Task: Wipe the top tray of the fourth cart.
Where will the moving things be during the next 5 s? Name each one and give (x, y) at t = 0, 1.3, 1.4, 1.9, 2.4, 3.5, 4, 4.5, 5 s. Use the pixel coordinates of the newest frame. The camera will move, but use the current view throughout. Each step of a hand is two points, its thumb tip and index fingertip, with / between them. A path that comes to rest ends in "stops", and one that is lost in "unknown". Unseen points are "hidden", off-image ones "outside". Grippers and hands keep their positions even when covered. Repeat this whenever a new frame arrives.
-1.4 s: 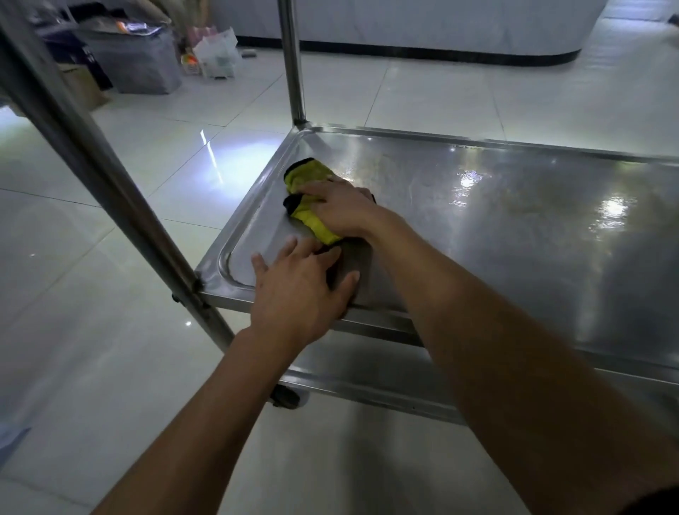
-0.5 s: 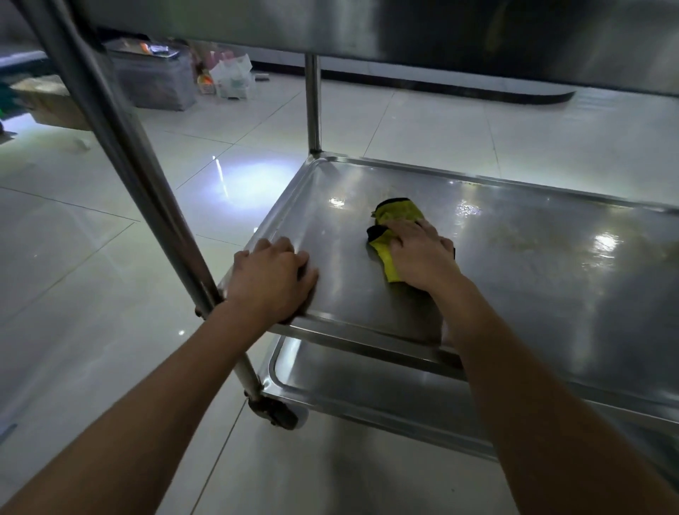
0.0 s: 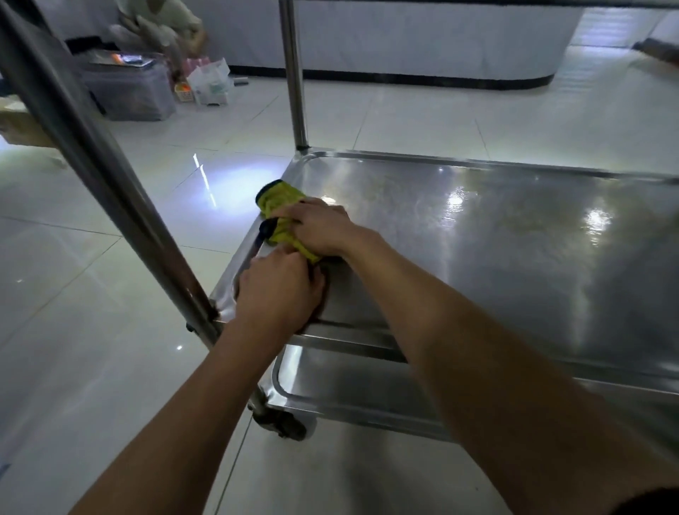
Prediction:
yellow cleaning cloth with black trim: (286, 214) (676, 261) (672, 262) (444, 250) (558, 293) (363, 279) (217, 272) (221, 267) (328, 318)
left hand: (318, 262)/(303, 268) (404, 285)/(393, 292) (403, 288)/(390, 295) (390, 288)/(377, 294) (390, 291)/(380, 294) (267, 322)/(254, 324) (222, 345)/(229, 329) (217, 340)/(226, 316) (263, 361)/(259, 324)
right hand: (287, 223)/(267, 214) (678, 272)/(663, 251) (672, 270)/(655, 249) (434, 257)/(420, 235) (564, 300)/(541, 278) (353, 296)/(335, 271) (221, 278)/(199, 272) (228, 276)/(207, 268) (330, 349)/(319, 301)

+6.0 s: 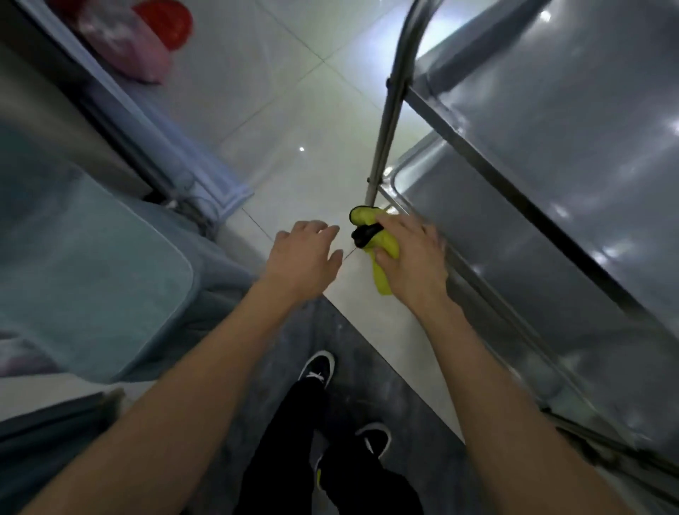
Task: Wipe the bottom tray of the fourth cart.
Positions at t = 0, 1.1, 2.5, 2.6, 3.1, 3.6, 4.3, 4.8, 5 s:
yellow cleaning cloth with black trim: (375, 242) outside outside outside outside outside outside outside outside
left hand: (339, 248)/(334, 226) outside outside outside outside outside outside outside outside
right hand: (377, 248)/(375, 216) outside outside outside outside outside outside outside outside

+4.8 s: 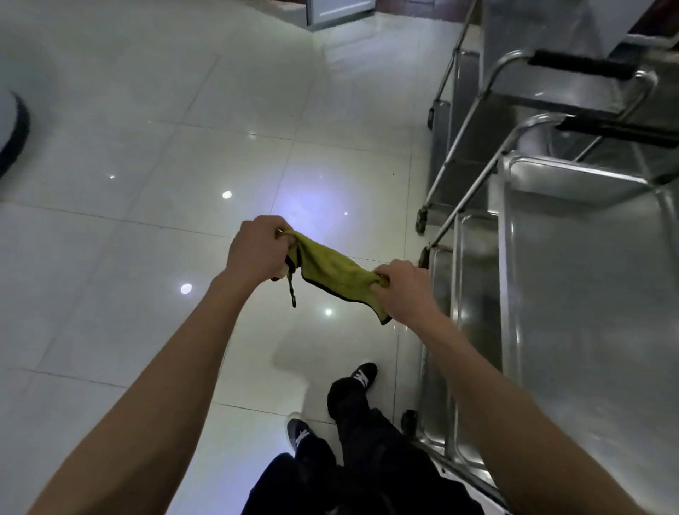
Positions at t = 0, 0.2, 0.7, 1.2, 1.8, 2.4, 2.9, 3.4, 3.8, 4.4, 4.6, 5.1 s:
yellow cleaning cloth with black trim: (334, 272) (362, 243) (440, 198) (481, 202) (447, 238) (402, 258) (418, 241) (435, 253) (483, 284) (471, 285) (471, 285) (472, 275)
left hand: (286, 236)/(292, 240) (323, 209)/(328, 213) (427, 182)/(427, 186) (464, 207)/(467, 208) (412, 239)/(412, 242) (375, 232)/(382, 239) (407, 219)/(420, 222) (426, 223)/(436, 226) (457, 245)/(467, 247) (457, 244)/(467, 245) (454, 243)/(465, 243) (456, 231)/(459, 233)
right hand: (378, 283)/(373, 281) (404, 261)/(398, 249) (457, 209)/(451, 212) (500, 209)/(485, 206) (454, 248)/(447, 243) (400, 266)/(408, 268) (417, 244)/(427, 251) (433, 260)/(442, 261) (476, 285)/(486, 287) (465, 276)/(479, 279) (466, 276)/(480, 280) (466, 266)/(481, 268)

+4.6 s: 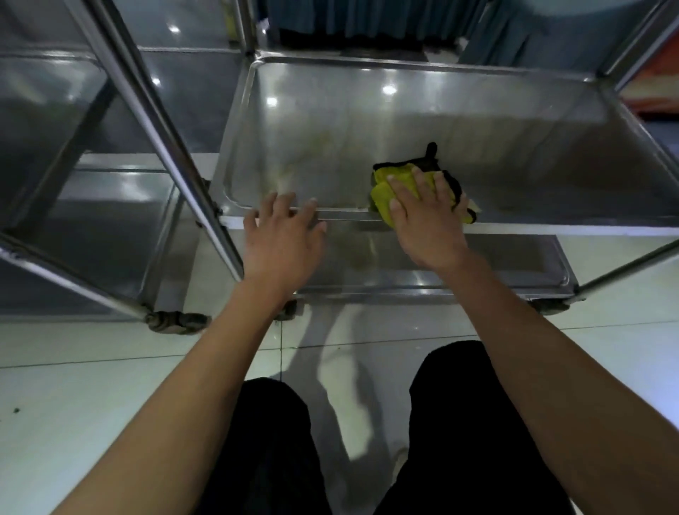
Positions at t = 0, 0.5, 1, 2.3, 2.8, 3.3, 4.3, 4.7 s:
yellow cleaning cloth with black trim: (414, 191) (392, 189) (287, 178) (530, 172) (456, 159) (335, 140) (292, 126) (405, 139)
left hand: (319, 224)/(310, 204) (283, 218)/(279, 216) (255, 231)/(253, 221) (395, 190)/(374, 197) (314, 190)/(307, 199) (265, 184)/(251, 178) (274, 192)/(266, 181) (374, 177)/(358, 188)
right hand: (396, 200)/(394, 177) (373, 199)/(369, 174) (271, 191)/(260, 173) (512, 180)/(515, 158) (435, 167)/(434, 146) (315, 149)/(308, 129) (276, 132)/(268, 117) (387, 146)/(384, 127)

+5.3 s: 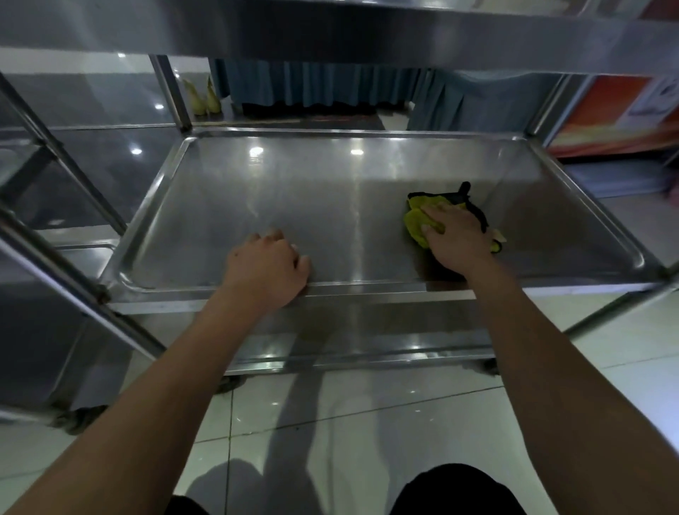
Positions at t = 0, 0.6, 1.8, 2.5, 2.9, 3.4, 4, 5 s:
yellow cleaning cloth with black trim: (443, 218) (378, 253) (597, 240) (528, 233) (461, 238) (408, 221) (559, 193) (528, 263)
left hand: (305, 251)/(288, 259) (329, 284)/(327, 282) (470, 241)/(461, 244) (465, 250)/(459, 253) (404, 262)/(395, 259) (398, 258)/(383, 263) (418, 241)/(387, 246) (480, 251)/(475, 250)
right hand: (423, 224)/(424, 204) (360, 264)/(358, 242) (590, 248)/(581, 225) (513, 240)/(504, 219) (447, 247)/(435, 227) (394, 229)/(384, 211) (546, 195)/(543, 180) (512, 268)/(500, 248)

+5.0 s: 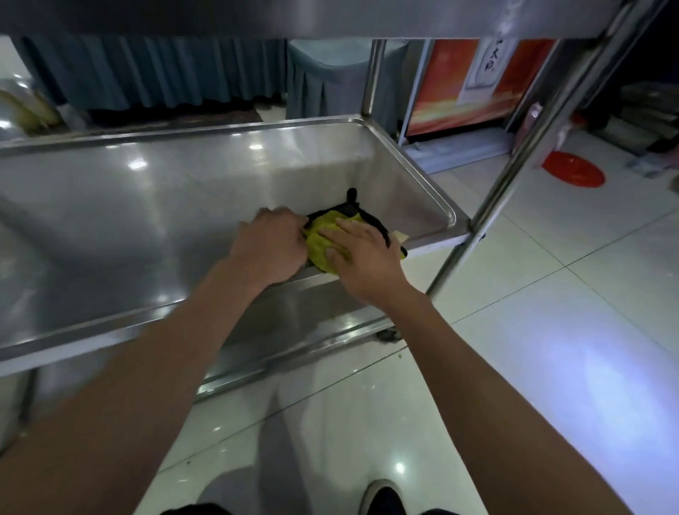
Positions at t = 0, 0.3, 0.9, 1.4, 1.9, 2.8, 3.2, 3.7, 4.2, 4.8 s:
yellow cleaning cloth with black trim: (345, 237) (388, 225) (422, 187) (366, 228) (242, 268) (350, 239) (234, 271) (186, 306) (126, 449) (184, 363)
left hand: (298, 235)/(301, 234) (306, 251)/(298, 245) (307, 243)/(308, 238) (281, 250)/(281, 248) (198, 313)/(196, 298) (206, 302)/(202, 291) (200, 307)/(189, 303) (96, 403)/(108, 366) (42, 485)/(60, 452) (42, 480)/(59, 457)
right hand: (330, 245)/(320, 228) (376, 232)/(368, 214) (410, 188)/(404, 177) (350, 235)/(343, 216) (219, 284)/(218, 264) (339, 246)/(335, 225) (212, 285)/(212, 261) (162, 333)/(164, 298) (138, 438)/(142, 409) (183, 365)/(188, 343)

